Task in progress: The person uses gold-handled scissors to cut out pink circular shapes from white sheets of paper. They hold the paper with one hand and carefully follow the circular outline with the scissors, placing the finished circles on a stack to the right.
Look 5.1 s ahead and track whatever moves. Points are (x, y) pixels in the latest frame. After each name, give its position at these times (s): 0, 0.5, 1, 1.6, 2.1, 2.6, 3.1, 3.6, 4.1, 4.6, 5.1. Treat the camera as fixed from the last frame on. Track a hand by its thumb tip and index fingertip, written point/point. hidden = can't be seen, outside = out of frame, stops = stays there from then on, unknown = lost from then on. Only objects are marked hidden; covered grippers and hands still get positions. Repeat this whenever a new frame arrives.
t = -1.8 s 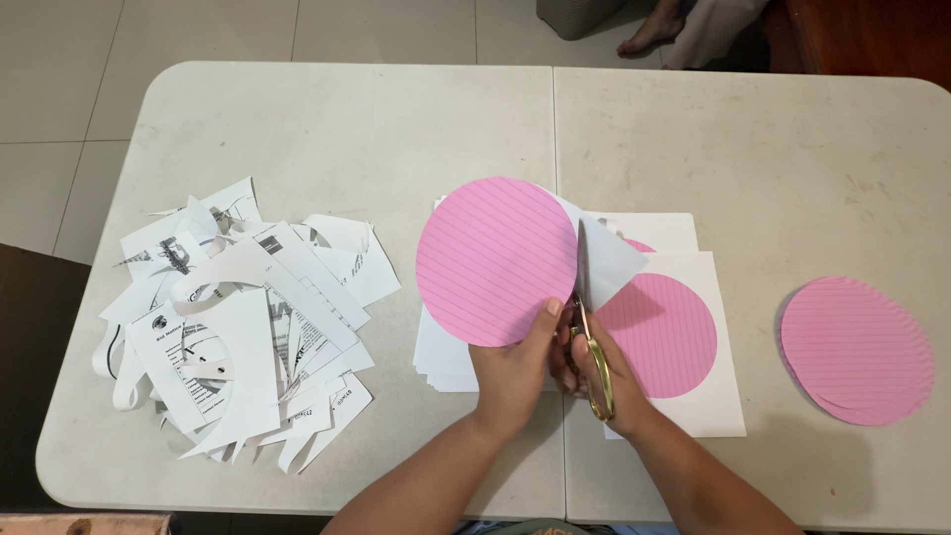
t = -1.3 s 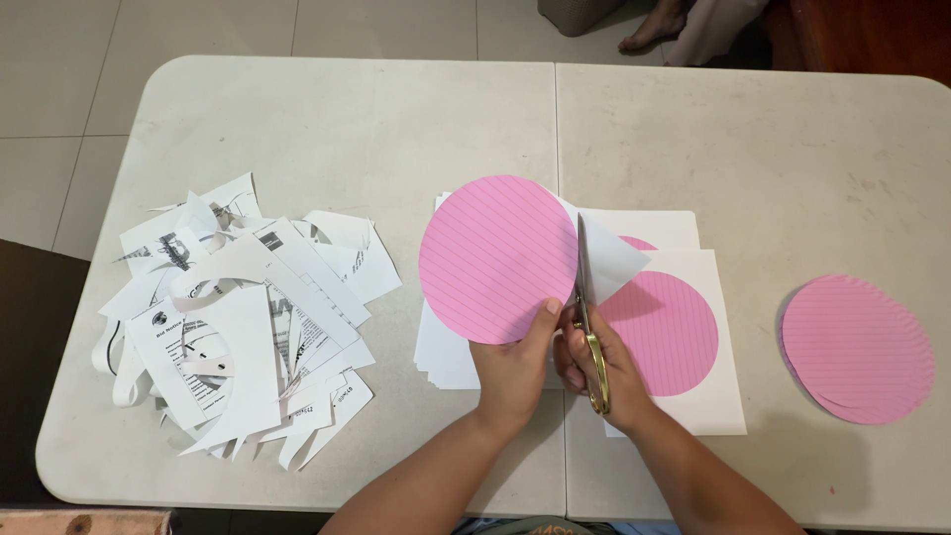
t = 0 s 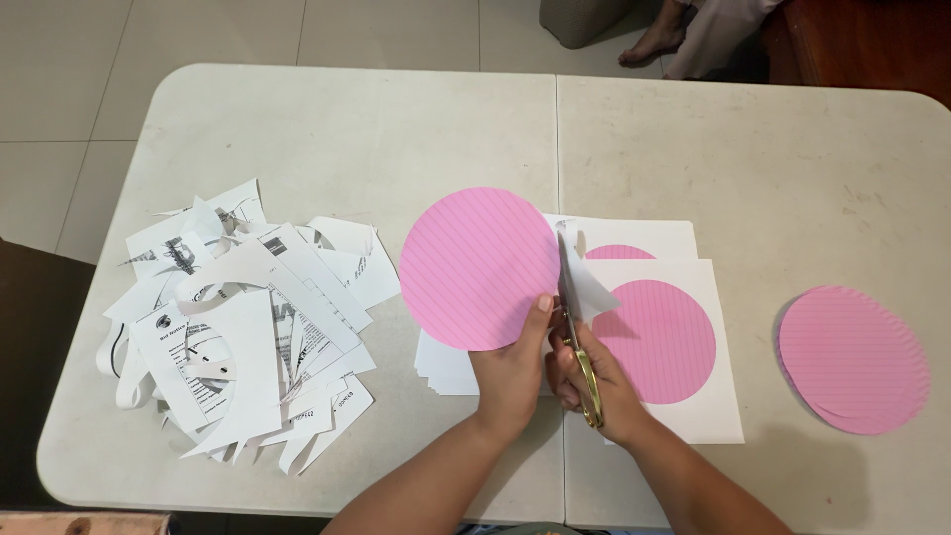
left hand: (544, 299)/(543, 295) (537, 296)/(536, 291) (542, 299)/(536, 292) (545, 297)/(543, 297) (551, 304)/(551, 314) (549, 305)/(547, 300) (545, 297)/(543, 291) (544, 305)/(539, 293) (542, 298)/(536, 289) (532, 296)/(528, 281) (517, 294)/(510, 271)

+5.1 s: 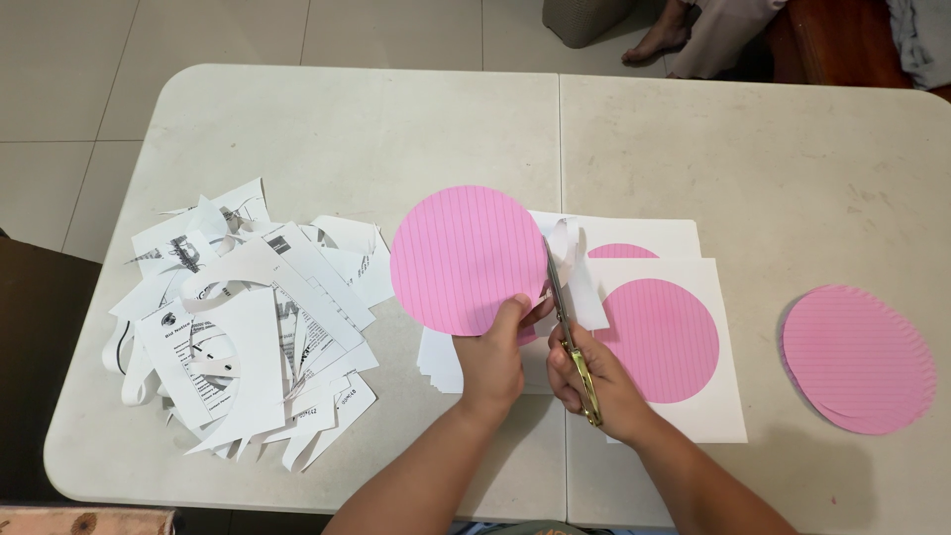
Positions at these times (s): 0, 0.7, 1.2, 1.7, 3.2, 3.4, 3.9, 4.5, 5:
gold-handled scissors: (566, 330) (673, 322) (757, 357) (759, 373) (485, 365) (461, 380) (616, 346) (700, 361) (703, 357)
pink lined paper circle: (468, 260) (585, 286) (648, 300) (717, 282) (905, 363) stops
curled white paper offcut: (582, 282) (449, 274) (449, 274) (449, 274) (275, 310) (283, 329) (314, 328) stops
white sheet with one pink circle: (657, 340) (657, 340) (657, 340) (657, 340) (657, 340) (657, 340) (657, 340) (694, 334) (688, 331)
left hand: (519, 294)/(512, 271) (562, 300)/(546, 277) (621, 329)/(592, 259) (706, 306)/(691, 242) (311, 350)/(291, 344) (290, 348)/(273, 322) (570, 335)/(564, 288) (685, 321)/(650, 251) (672, 308)/(662, 273)
right hand: (554, 346)/(550, 358) (631, 336)/(624, 303) (708, 368)/(727, 352) (713, 386)/(725, 374) (479, 404)/(476, 384) (448, 421)/(447, 393) (603, 362)/(597, 319) (693, 380)/(675, 345) (691, 371)/(672, 339)

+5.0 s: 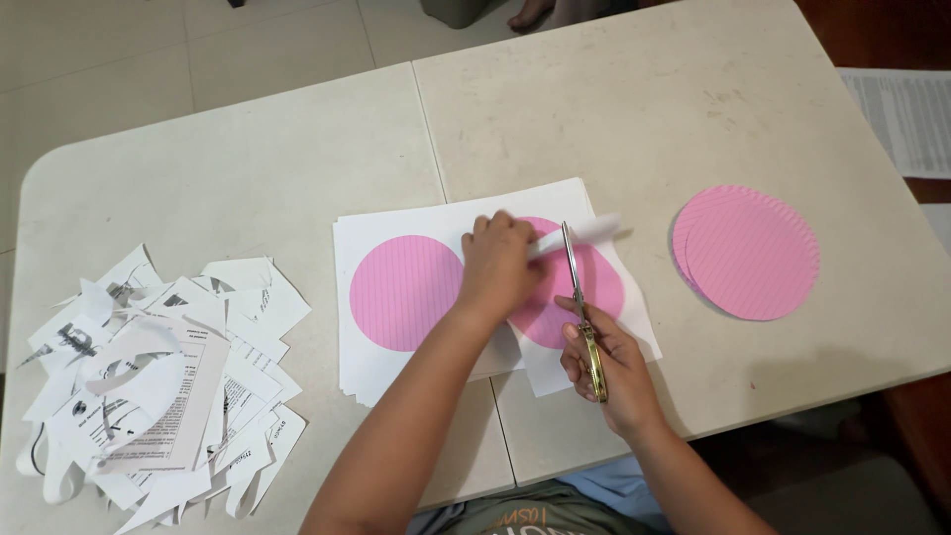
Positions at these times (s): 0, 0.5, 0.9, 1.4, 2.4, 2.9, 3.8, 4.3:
gold-handled scissors: (582, 312) (507, 312) (477, 273) (474, 310) (503, 285) stops
white sheet with one pink circle: (563, 290) (473, 298) (436, 286) (396, 223) (419, 204) (426, 209) (428, 217) (428, 218)
left hand: (551, 270)/(535, 238) (423, 283)/(412, 284) (393, 287)/(380, 279) (361, 256)/(349, 250) (405, 257)/(400, 244) (419, 262)/(411, 247) (422, 266)/(417, 258) (421, 267)/(416, 260)
right hand: (569, 329)/(557, 301) (494, 339)/(496, 330) (469, 285)/(465, 294) (473, 324)/(469, 337) (498, 302)/(480, 296) (500, 293)/(483, 296) (498, 293)/(484, 307) (497, 290)/(478, 304)

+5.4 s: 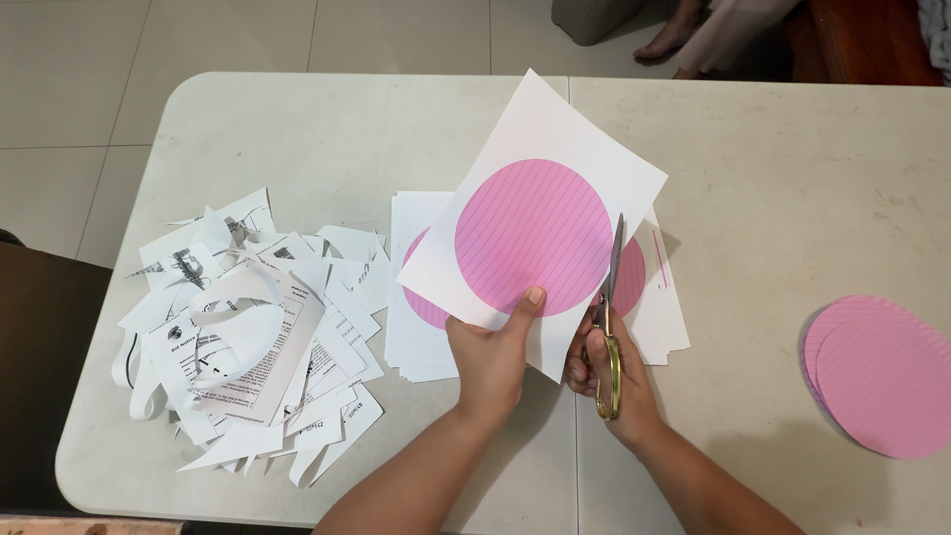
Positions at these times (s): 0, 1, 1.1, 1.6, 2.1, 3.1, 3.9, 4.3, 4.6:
gold-handled scissors: (608, 312) (590, 324) (591, 321) (592, 315) (596, 317) (590, 316) (588, 321) (596, 321) (596, 319)
white sheet with one pink circle: (532, 238) (513, 243) (514, 243) (516, 245) (517, 246) (513, 248) (517, 241) (527, 248) (525, 247)
left hand: (538, 291)/(522, 273) (509, 296)/(494, 275) (510, 295)/(495, 274) (514, 297)/(503, 282) (515, 298)/(505, 285) (511, 300)/(499, 281) (498, 296)/(485, 280) (512, 305)/(502, 287) (511, 305)/(502, 287)
right hand: (599, 329)/(577, 338) (588, 336)/(564, 344) (589, 335)/(565, 343) (587, 330)/(558, 335) (591, 332)/(556, 332) (582, 332)/(565, 341) stops

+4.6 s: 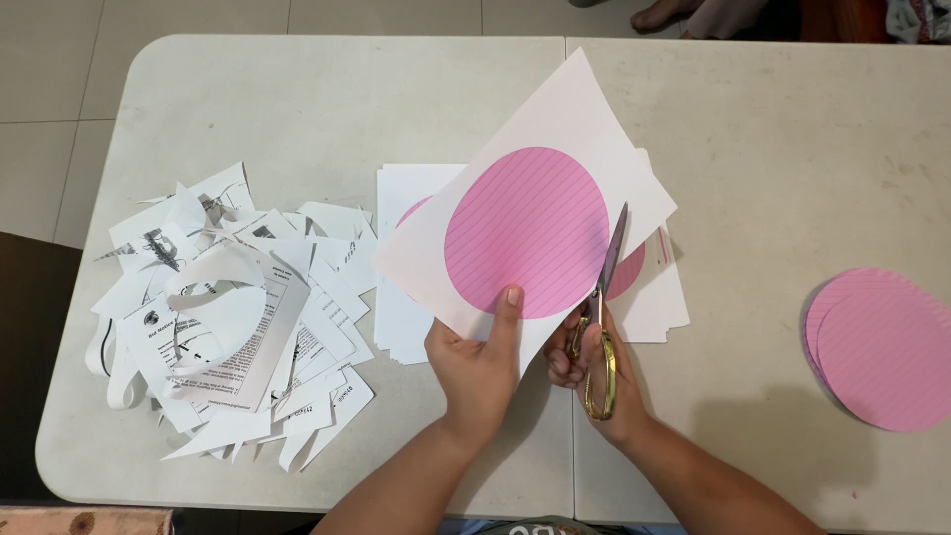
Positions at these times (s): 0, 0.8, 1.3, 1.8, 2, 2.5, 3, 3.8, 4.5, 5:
white sheet with one pink circle: (526, 232) (520, 228) (527, 229) (527, 231) (523, 230) (520, 226) (503, 240) (504, 258) stops
left hand: (512, 293)/(502, 274) (504, 284)/(492, 268) (501, 278)/(494, 266) (501, 279)/(492, 265) (496, 277)/(487, 263) (466, 264)/(474, 248) (551, 332)/(558, 313) (551, 308)/(578, 340) (548, 306)/(568, 310) (542, 305)/(562, 307)
right hand: (602, 321)/(568, 331) (593, 325)/(572, 329) (607, 321)/(578, 327) (604, 318)/(579, 324) (602, 318)/(580, 328) (594, 321)/(577, 331) (572, 333)/(558, 334) (587, 333)/(562, 335) stops

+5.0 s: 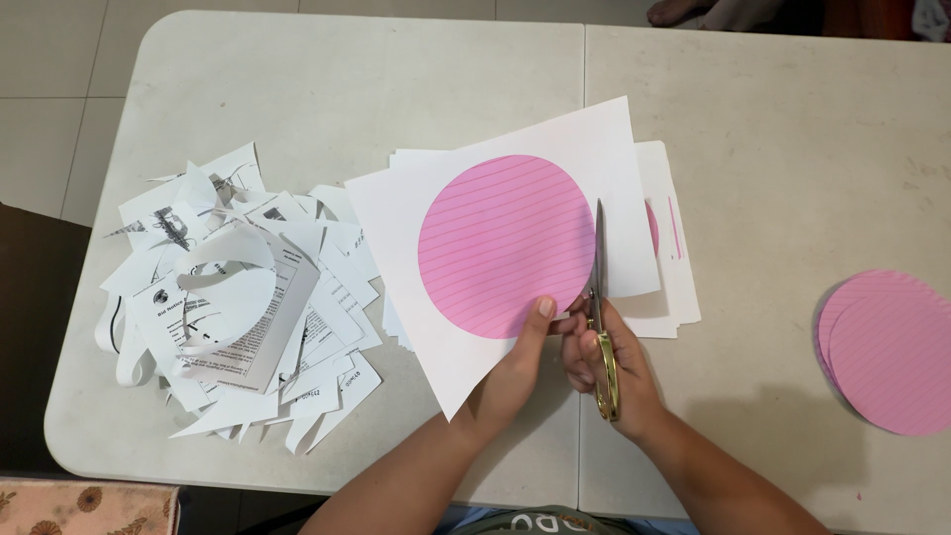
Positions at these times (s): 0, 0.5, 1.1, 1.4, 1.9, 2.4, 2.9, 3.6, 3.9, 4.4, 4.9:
left hand: (551, 299)/(571, 302) (545, 295)/(551, 292) (553, 301)/(558, 302) (555, 302)/(567, 302) (556, 302)/(565, 296) (553, 302)/(562, 294) (542, 299)/(550, 289) stops

